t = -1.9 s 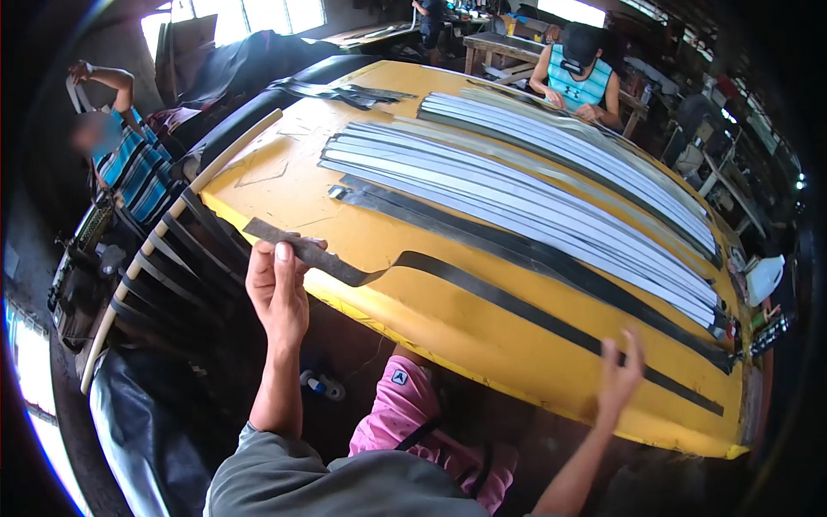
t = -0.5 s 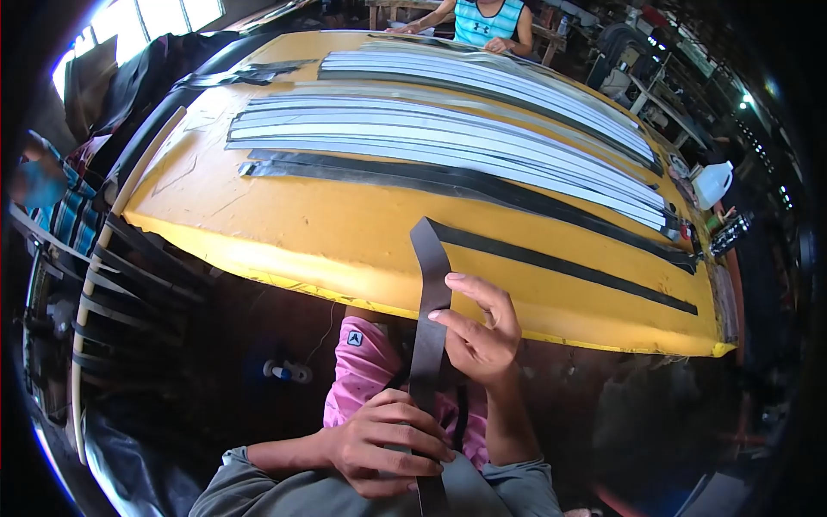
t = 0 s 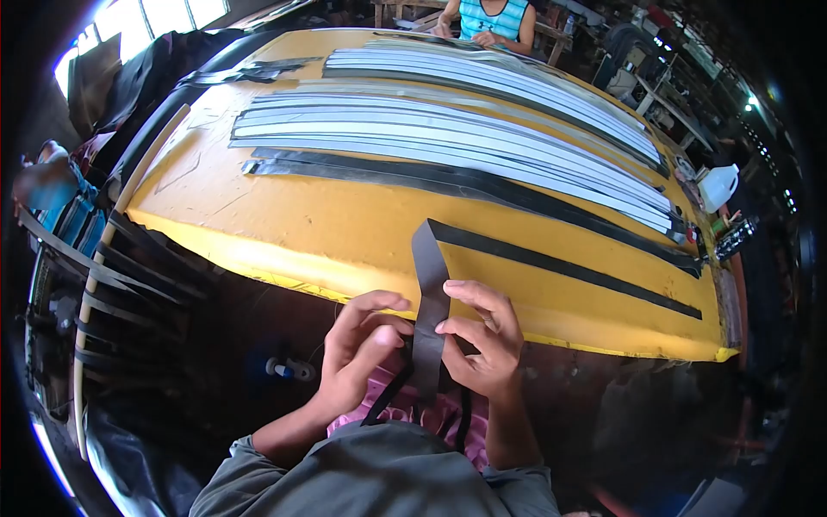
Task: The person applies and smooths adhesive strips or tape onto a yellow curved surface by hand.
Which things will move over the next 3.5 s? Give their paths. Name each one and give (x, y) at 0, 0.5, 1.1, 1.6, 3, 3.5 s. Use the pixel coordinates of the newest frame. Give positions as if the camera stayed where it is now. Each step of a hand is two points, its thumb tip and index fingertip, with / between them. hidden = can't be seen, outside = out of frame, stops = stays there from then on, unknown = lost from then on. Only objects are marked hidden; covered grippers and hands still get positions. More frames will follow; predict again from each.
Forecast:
long black leather strip: (446, 233) (442, 230) (431, 226) (438, 229) (441, 229) (456, 193)
left hand: (389, 331)/(398, 303) (411, 330)/(420, 334) (411, 336)/(419, 326) (412, 307)/(423, 282) (417, 302)/(431, 286) (407, 225)/(425, 201)
right hand: (455, 329)/(441, 326) (441, 332)/(443, 308) (430, 353)/(440, 311) (435, 361)/(450, 303) (447, 351)/(459, 313) (471, 365)/(485, 318)

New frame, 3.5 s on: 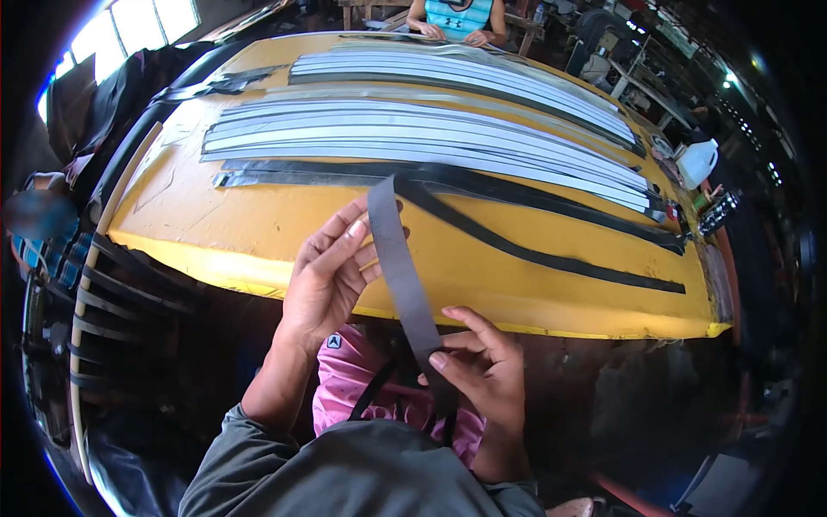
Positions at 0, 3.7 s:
long black leather strip: (403, 187) (308, 295)
left hand: (355, 224)/(375, 199) (186, 247)/(173, 238)
right hand: (434, 358)/(446, 311) (712, 375)/(708, 368)

